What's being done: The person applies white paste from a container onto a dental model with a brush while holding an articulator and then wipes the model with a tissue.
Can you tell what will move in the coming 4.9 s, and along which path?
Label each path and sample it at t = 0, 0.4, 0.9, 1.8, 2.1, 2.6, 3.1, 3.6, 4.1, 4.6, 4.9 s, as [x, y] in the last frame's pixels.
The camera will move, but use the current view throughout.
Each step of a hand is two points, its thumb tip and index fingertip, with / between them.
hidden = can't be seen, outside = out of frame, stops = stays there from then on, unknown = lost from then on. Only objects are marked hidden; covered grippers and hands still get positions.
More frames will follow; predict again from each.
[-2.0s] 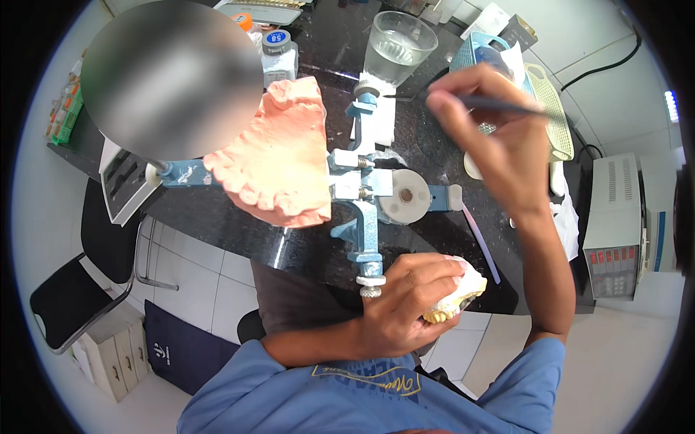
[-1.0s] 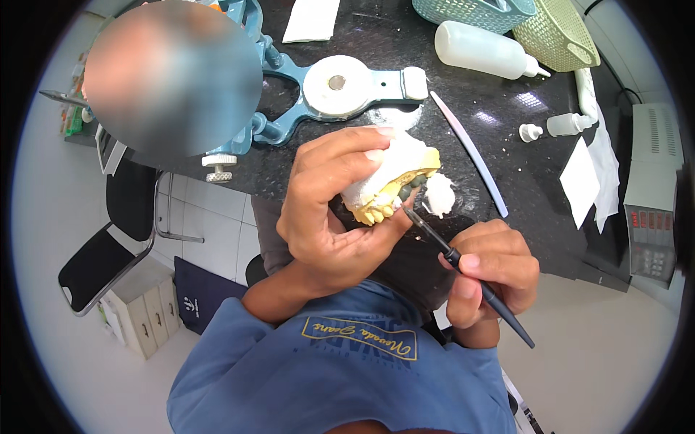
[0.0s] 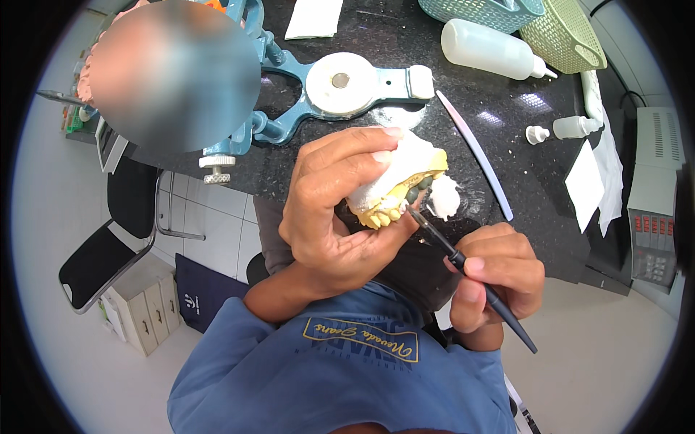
right hand: [454, 269]/[476, 261] [452, 269]/[473, 261] [451, 278]/[477, 272] [452, 277]/[474, 271] [453, 278]/[476, 273] [452, 284]/[482, 272] [455, 282]/[481, 271] [453, 280]/[482, 268] [460, 283]/[488, 269] [451, 281]/[478, 276] [442, 289]/[483, 285]

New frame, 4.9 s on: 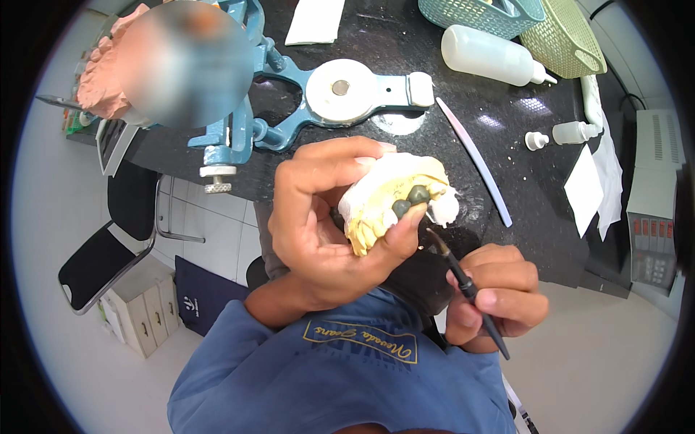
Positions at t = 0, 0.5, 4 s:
yellow dental model on white plaster base: [391, 199] [386, 184] hidden
dark-handled brush: [469, 291] [457, 275] hidden
left hand: [421, 215]/[360, 165] [410, 193]/[375, 136] unknown
right hand: [441, 296]/[482, 292] [430, 280]/[466, 280] unknown

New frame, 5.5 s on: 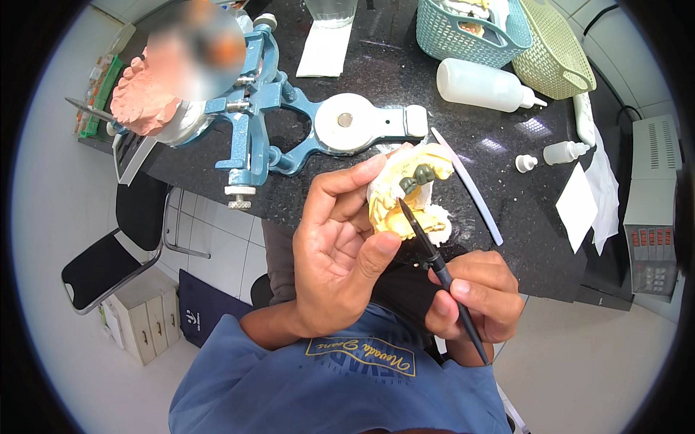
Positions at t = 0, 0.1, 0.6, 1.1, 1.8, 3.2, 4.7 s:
yellow dental model on white plaster base: [406, 192] [406, 192] [407, 191] [406, 192] [407, 193] [490, 279] [481, 261]
dark-handled brush: [444, 278] [443, 278] [447, 278] [448, 283] [458, 286] [598, 280] [538, 350]
folded white tissue: [577, 207] [577, 207] [577, 207] [577, 207] [577, 207] [583, 227] [548, 244]
left hand: [399, 235]/[376, 159] [398, 235]/[375, 159] [398, 236]/[373, 158] [400, 239]/[371, 158] [398, 239]/[373, 159] [498, 337]/[489, 217] [492, 299]/[473, 223]
right hand: [425, 283]/[458, 281] [425, 283]/[458, 281] [427, 284]/[460, 282] [427, 287]/[461, 286] [436, 291]/[472, 288] [609, 241]/[601, 241] [562, 288]/[553, 269]

